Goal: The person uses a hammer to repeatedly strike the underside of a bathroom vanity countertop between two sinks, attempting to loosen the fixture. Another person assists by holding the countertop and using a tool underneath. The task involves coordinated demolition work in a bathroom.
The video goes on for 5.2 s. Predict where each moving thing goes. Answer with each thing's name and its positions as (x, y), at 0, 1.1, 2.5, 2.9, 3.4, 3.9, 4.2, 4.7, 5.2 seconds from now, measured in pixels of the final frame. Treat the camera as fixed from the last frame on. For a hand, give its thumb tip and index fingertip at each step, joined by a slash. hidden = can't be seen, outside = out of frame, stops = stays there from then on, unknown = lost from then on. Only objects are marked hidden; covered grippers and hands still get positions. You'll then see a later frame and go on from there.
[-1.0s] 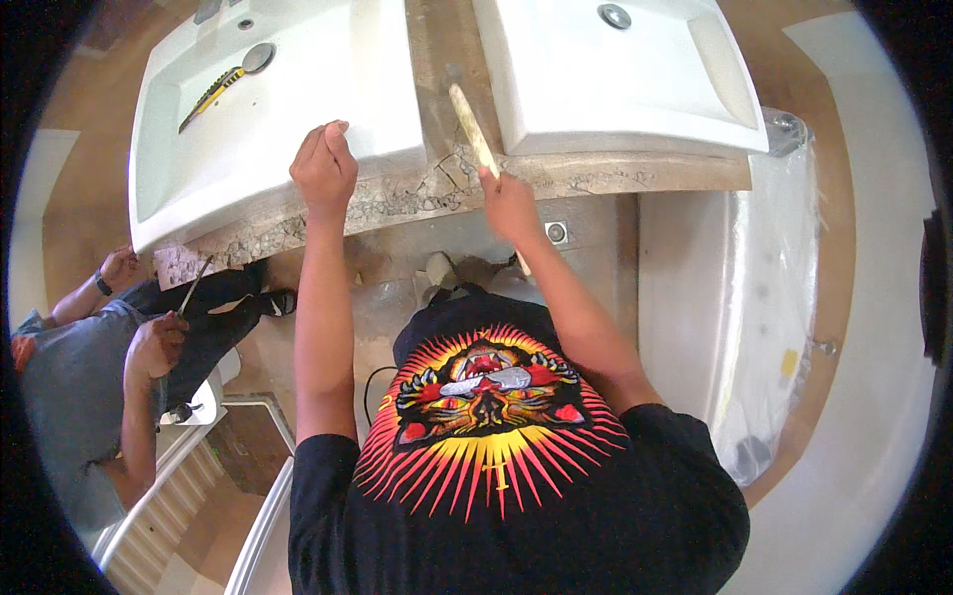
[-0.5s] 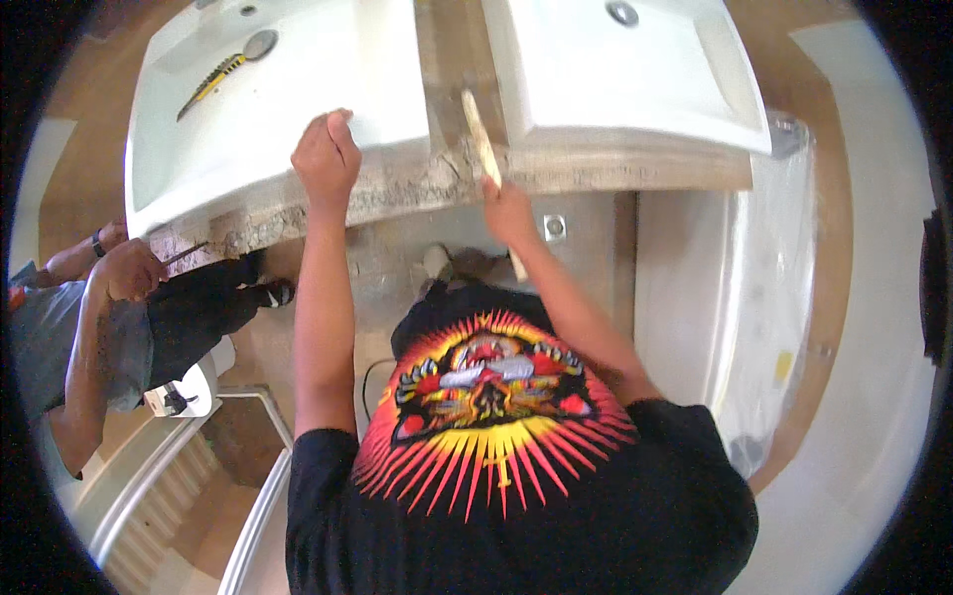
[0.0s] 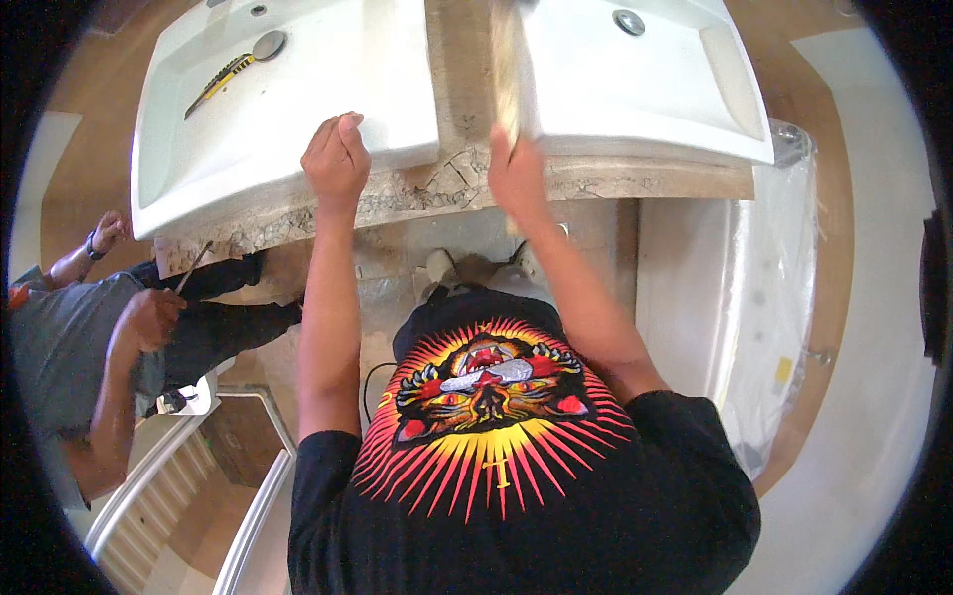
wooden-handled hammer: (509, 112) (495, 129) (493, 99) (482, 159) (515, 193) (563, 245) (575, 249) (532, 202) (549, 234)
left hand: (346, 115)/(356, 119) (342, 116)/(351, 120) (364, 114)/(358, 119) (366, 116)/(360, 122) (363, 115)/(359, 118) (480, 159)/(477, 141) (464, 131)/(457, 116) (441, 201)/(440, 188) (522, 153)/(503, 124)
right hand: (490, 134)/(498, 155) (489, 124)/(496, 153) (489, 99)/(498, 129) (478, 154)/(484, 177) (512, 201)/(517, 222) (563, 272)/(572, 276) (592, 275)/(601, 278) (550, 230)/(562, 232) (559, 261)/(573, 262)

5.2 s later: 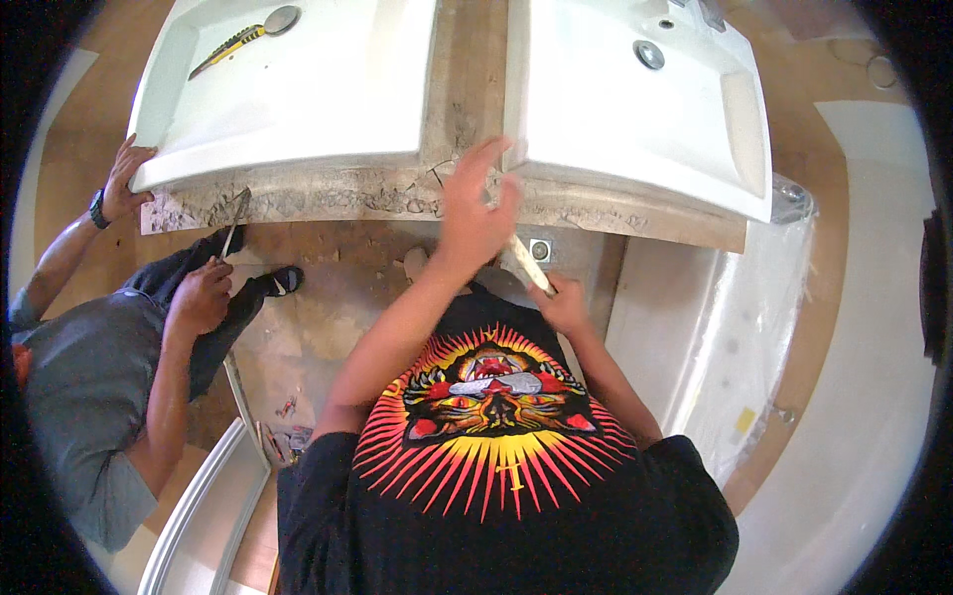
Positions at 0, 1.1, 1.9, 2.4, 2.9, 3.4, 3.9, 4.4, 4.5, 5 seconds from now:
wooden-handled hammer: (524, 257) (499, 178) (508, 200) (501, 193) (511, 225) (499, 230) (497, 237) (496, 244) (498, 242) (499, 192)
left hand: (506, 178)/(493, 144) (433, 236)/(441, 233) (432, 219)/(426, 197) (459, 215)/(453, 179) (439, 215)/(427, 187) (448, 219)/(422, 183) (448, 221)/(422, 182) (449, 221)/(429, 186) (449, 221)/(431, 188) (455, 220)/(447, 184)
right hand: (528, 287)/(543, 289) (497, 191)/(510, 207) (509, 210)/(519, 228) (498, 202)/(504, 224) (511, 233)/(513, 260) (499, 241)/(504, 266) (496, 242)/(503, 268) (499, 250)/(502, 281) (500, 249)/(504, 275) (495, 205)/(504, 218)

